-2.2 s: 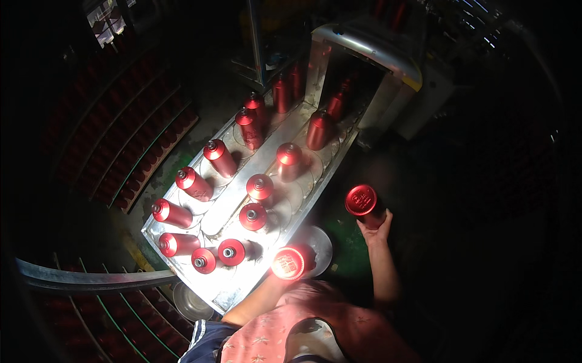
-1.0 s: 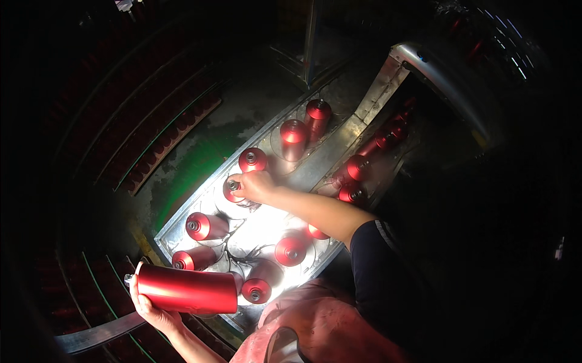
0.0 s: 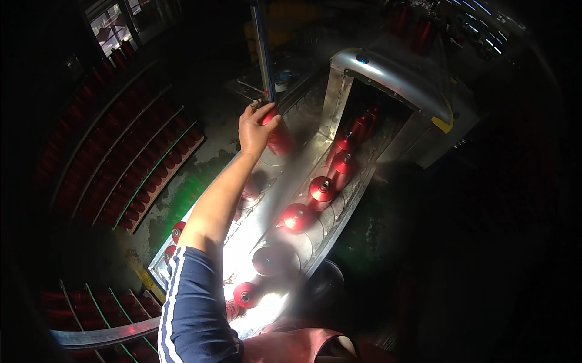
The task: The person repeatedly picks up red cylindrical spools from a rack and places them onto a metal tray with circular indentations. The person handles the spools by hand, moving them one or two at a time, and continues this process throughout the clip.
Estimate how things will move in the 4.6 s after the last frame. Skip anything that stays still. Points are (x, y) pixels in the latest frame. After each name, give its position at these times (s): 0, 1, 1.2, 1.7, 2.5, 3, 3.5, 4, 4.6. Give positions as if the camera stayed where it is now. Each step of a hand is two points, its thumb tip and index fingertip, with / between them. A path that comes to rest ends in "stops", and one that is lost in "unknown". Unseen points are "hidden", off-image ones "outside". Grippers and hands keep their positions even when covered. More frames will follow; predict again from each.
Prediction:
red metal bottle: (275, 131) (248, 174) stops
red metal bottle: hidden (199, 311) (208, 315) (208, 324) hidden hidden hidden hidden hidden
red metal bottle: hidden (253, 296) (256, 289) (266, 266) hidden hidden hidden hidden hidden
red metal bottle: hidden hidden hidden hidden outside outside outside (275, 321) (286, 290)
red metal bottle: hidden hidden hidden hidden outside (153, 354) (243, 326) (320, 292) (354, 291)
left hand: (276, 121)/(270, 106) (202, 315)/(190, 306) (209, 315)/(200, 310) (212, 342)/(204, 336) outside outside outside (242, 341)/(255, 340) (282, 308)/(289, 310)
right hand: (405, 283)/(406, 278) (265, 312)/(254, 297) (258, 301)/(253, 283) (264, 262)/(264, 249) outside outside outside/(216, 361) (314, 338)/(301, 330) (340, 315)/(331, 307)

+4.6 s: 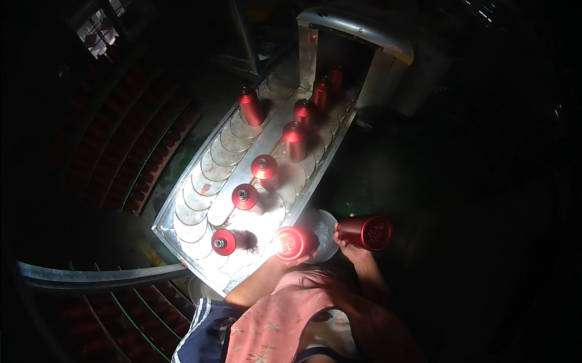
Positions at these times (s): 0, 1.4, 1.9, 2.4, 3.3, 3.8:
red metal bottle: (295, 243) (192, 198) stops
red metal bottle: (365, 232) (251, 129) (219, 148) stops
red metal bottle: hidden hidden hidden hidden outside (197, 350)
left hand: (300, 237)/(308, 239) (192, 199)/(190, 190) (270, 285)/(275, 278) outside unknown
right hand: (365, 226)/(353, 218) (231, 123)/(227, 112) (273, 312)/(268, 309) (242, 353)/(241, 355) outside (194, 339)/(188, 327)

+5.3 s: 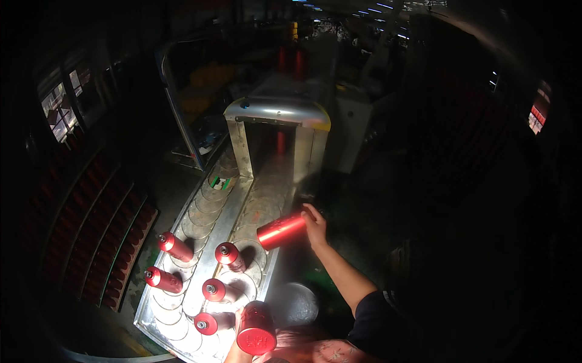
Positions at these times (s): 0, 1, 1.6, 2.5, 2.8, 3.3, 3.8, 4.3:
red metal bottle: (256, 329) (216, 251) (242, 234) hidden hidden hidden hidden hidden
red metal bottle: (283, 231) (272, 153) (272, 153) hidden hidden hidden hidden hidden
red metal bottle: hidden hidden hidden hidden hidden hidden (281, 349) (286, 255)
red metal bottle: hidden hidden hidden hidden hidden outside (321, 284) (347, 230)
left hand: (249, 307)/(262, 305) (227, 260)/(218, 249) (254, 337)/(250, 331) unknown
right hand: (301, 215)/(301, 206) (349, 244)/(345, 239) (336, 311)/(328, 307) unknown

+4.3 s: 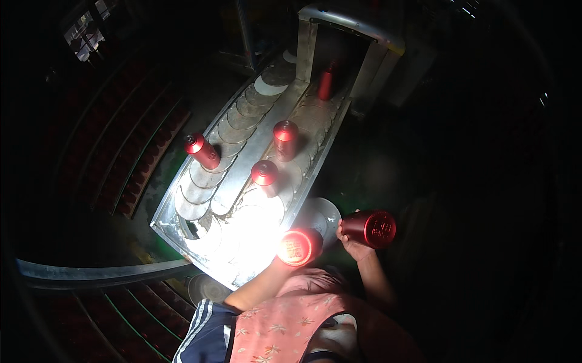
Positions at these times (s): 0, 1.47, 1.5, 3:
red metal bottle: (299, 247) (244, 84) stops
red metal bottle: (368, 229) (315, 89) (315, 89) hidden
left hand: (301, 233)/(311, 234) (335, 148)/(323, 140) (340, 167)/(326, 160) unknown
right hand: (368, 218)/(356, 211) (374, 116)/(367, 107) (386, 127)/(379, 120) unknown

